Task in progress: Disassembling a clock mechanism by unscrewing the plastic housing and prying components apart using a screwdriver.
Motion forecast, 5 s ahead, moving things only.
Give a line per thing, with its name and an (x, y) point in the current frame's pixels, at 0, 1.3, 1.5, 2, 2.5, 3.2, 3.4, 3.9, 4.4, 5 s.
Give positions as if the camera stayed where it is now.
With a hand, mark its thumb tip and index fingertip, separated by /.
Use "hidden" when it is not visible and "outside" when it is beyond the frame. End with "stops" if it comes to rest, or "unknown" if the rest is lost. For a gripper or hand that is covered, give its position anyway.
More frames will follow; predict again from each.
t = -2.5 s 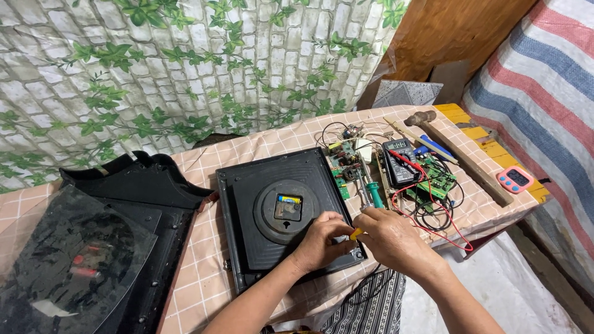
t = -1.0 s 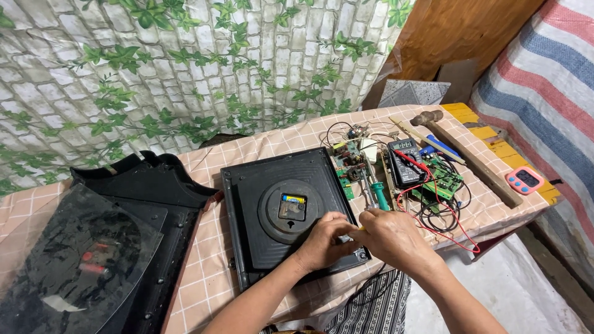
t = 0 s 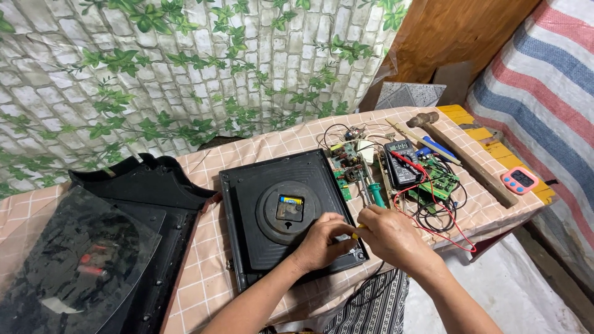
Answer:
yellow-handled screwdriver: (356, 233) (355, 237) (356, 231) (359, 230) (366, 234) (358, 231) (359, 229) (384, 230) (387, 236) (387, 237)
left hand: (358, 244)/(356, 237) (358, 244)/(357, 237) (357, 244)/(356, 239) (356, 246)/(356, 240) (323, 239)/(327, 215) (305, 244)/(310, 235) (300, 241)/(304, 232) (334, 246)/(331, 238) (336, 245)/(327, 240) (333, 238)/(327, 239)
right hand: (355, 235)/(362, 228) (350, 228)/(371, 232) (348, 240)/(359, 232) (348, 238)/(358, 228) (364, 224)/(384, 229) (376, 226)/(377, 230) (378, 224)/(376, 228) (396, 234)/(398, 237) (401, 240)/(399, 242) (401, 240)/(400, 242)

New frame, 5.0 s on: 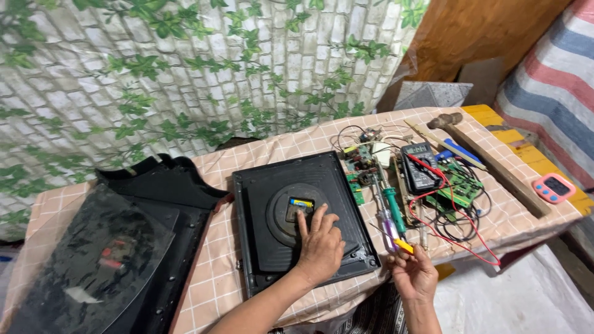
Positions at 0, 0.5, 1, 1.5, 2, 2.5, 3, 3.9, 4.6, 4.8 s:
yellow-handled screwdriver: (401, 244) (402, 242) (399, 243) (281, 260) (267, 266) (266, 266) (261, 271) (256, 272) (258, 268) (259, 267)
left hand: (342, 243)/(336, 244) (239, 223)/(234, 227) (219, 240)/(221, 227) (250, 256)/(254, 257) (256, 280)/(260, 278) (257, 283)/(260, 282) (260, 286)/(264, 278) (265, 277)/(264, 269) (269, 274)/(265, 262) (268, 275)/(268, 263)
right hand: (416, 248)/(414, 249) (416, 243)/(413, 249) (415, 246)/(419, 249) (280, 261)/(286, 257) (266, 268)/(271, 266) (266, 268)/(270, 265) (257, 275)/(270, 270) (254, 272)/(275, 262) (259, 276)/(262, 265) (259, 273)/(270, 266)

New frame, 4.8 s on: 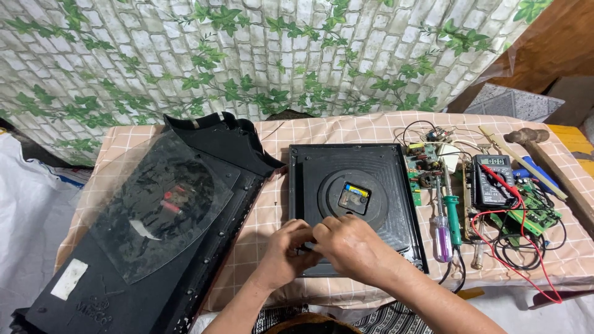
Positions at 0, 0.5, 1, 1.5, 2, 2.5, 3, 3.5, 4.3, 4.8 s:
left hand: (324, 253)/(326, 242) (326, 252)/(326, 241) (313, 260)/(312, 250) (324, 249)/(317, 240) (326, 253)/(323, 239) (324, 251)/(325, 237) (307, 257)/(308, 257) (311, 256)/(307, 258) (310, 257)/(311, 254) (310, 255)/(307, 260)
right hand: (313, 248)/(326, 245) (321, 242)/(325, 241) (303, 238)/(334, 237) (299, 238)/(332, 241) (314, 243)/(327, 239) (324, 238)/(322, 238) (304, 239)/(329, 237) (303, 240)/(333, 239) (300, 245)/(331, 241) (323, 243)/(323, 243)

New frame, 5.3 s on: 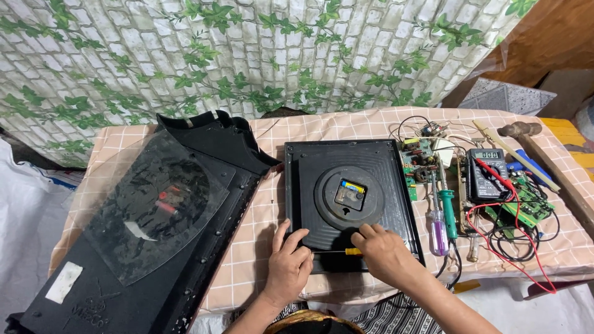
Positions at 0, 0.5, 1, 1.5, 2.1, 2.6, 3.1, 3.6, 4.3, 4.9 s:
yellow-handled screwdriver: (351, 251) (320, 245) (313, 249) (314, 250) (311, 253) (312, 252) (313, 252) hidden hidden hidden
left hand: (308, 251)/(305, 261) (310, 260)/(306, 254) (305, 257)/(308, 253) (306, 256)/(307, 254) (307, 257)/(306, 256) (308, 256)/(306, 255) (308, 256)/(306, 256) (318, 258)/(312, 239) (325, 256)/(320, 235) (322, 248)/(317, 238)
right hand: (375, 245)/(358, 241) (322, 243)/(331, 245) (326, 243)/(325, 247) (328, 243)/(328, 246) (334, 250)/(317, 250) (333, 247)/(322, 248) (334, 247)/(319, 249) (318, 241)/(323, 244) (310, 243)/(321, 236) (304, 245)/(324, 237)

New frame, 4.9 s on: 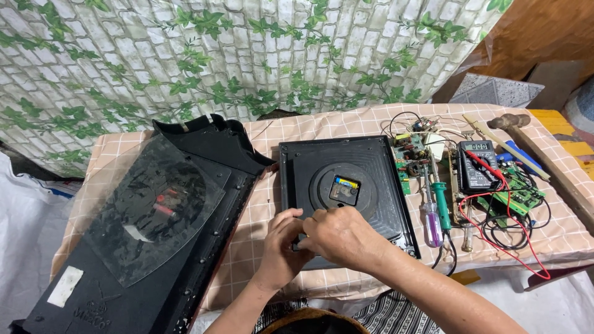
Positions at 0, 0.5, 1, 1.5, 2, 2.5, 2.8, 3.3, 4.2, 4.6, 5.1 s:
yellow-handled screwdriver: hidden hidden hidden hidden hidden (313, 235) hidden hidden (316, 237) (330, 234) (343, 242)
left hand: (318, 243)/(311, 233) (319, 249)/(315, 233) (322, 252)/(317, 228) (326, 250)/(321, 225) (322, 249)/(323, 228) (321, 242)/(327, 235) (321, 247)/(319, 238) (322, 246)/(318, 224) (308, 254)/(305, 249) (309, 250)/(306, 249) (309, 249)/(308, 253)
right hand: (300, 242)/(319, 233) (301, 244)/(315, 229) (304, 242)/(316, 228) (313, 236)/(318, 229) (311, 237)/(316, 229) (319, 234)/(314, 228) (302, 238)/(320, 225) (308, 236)/(320, 226) (316, 229)/(325, 227) (330, 229)/(348, 229) (353, 236)/(358, 244)

